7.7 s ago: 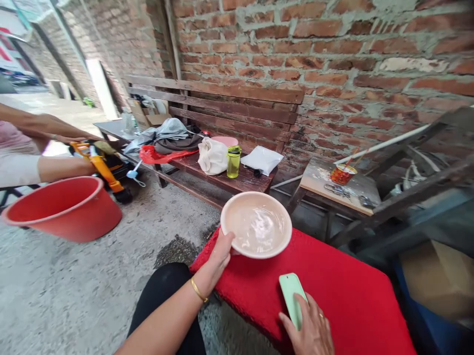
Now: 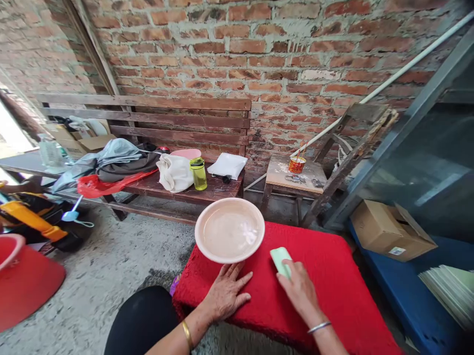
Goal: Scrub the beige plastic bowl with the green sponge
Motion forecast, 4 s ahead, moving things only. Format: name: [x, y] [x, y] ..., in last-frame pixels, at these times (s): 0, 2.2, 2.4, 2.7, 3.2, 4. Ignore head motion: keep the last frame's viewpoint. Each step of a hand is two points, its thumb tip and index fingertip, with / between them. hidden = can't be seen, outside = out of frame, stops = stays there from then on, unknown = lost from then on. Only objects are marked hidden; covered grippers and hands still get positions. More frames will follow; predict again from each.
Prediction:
light green scrubbing sponge: [283, 263] hidden [318, 290] [313, 291] [338, 321] [376, 337]
left hand: [249, 298]/[252, 274] [195, 280]/[193, 278] [217, 299]/[217, 296] [225, 321]/[231, 321] [223, 275]/[219, 268] [221, 274]/[217, 268]

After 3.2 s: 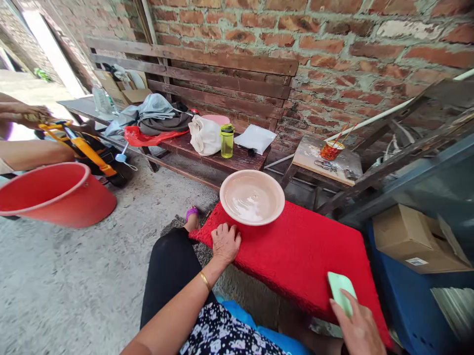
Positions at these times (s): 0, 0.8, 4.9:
light green scrubbing sponge: [343, 294] [378, 318] hidden
left hand: [238, 233]/[235, 227] [237, 232]/[233, 226] [219, 216]/[212, 213]
right hand: [336, 298]/[339, 291] [360, 314]/[367, 309] unknown

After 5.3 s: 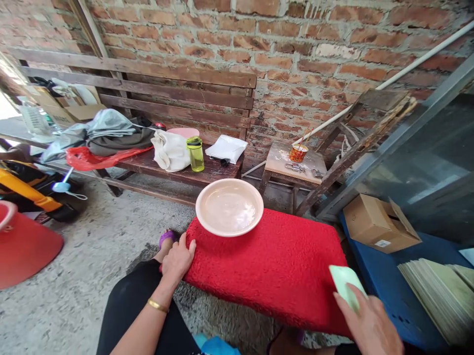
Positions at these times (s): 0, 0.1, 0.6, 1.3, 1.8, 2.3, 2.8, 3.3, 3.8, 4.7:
light green scrubbing sponge: [348, 287] [294, 243] [341, 234] [322, 249] [322, 248] [269, 252] [258, 255] [258, 278] [264, 298] [312, 313]
left hand: [192, 239]/[186, 235] [192, 240]/[186, 235] [192, 240]/[185, 235] [191, 240]/[184, 234] [193, 241]/[186, 235] [202, 227]/[198, 225] [204, 226]/[198, 220] [203, 225]/[198, 221] [202, 226]/[197, 223] [202, 227]/[196, 228]
right hand: [341, 298]/[344, 287] [292, 251]/[296, 244] [327, 231]/[334, 231] [319, 253]/[322, 248] [318, 252]/[321, 244] [266, 258]/[269, 249] [252, 261]/[261, 252] [255, 290]/[259, 276] [265, 317]/[265, 294] [316, 330]/[317, 313]

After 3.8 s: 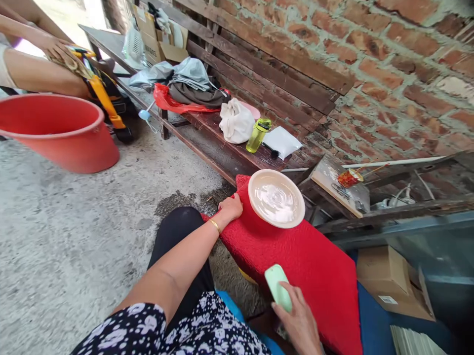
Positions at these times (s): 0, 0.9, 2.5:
light green scrubbing sponge: [279, 287] [318, 320] outside
right hand: [278, 301]/[279, 284] [320, 335]/[320, 323] outside

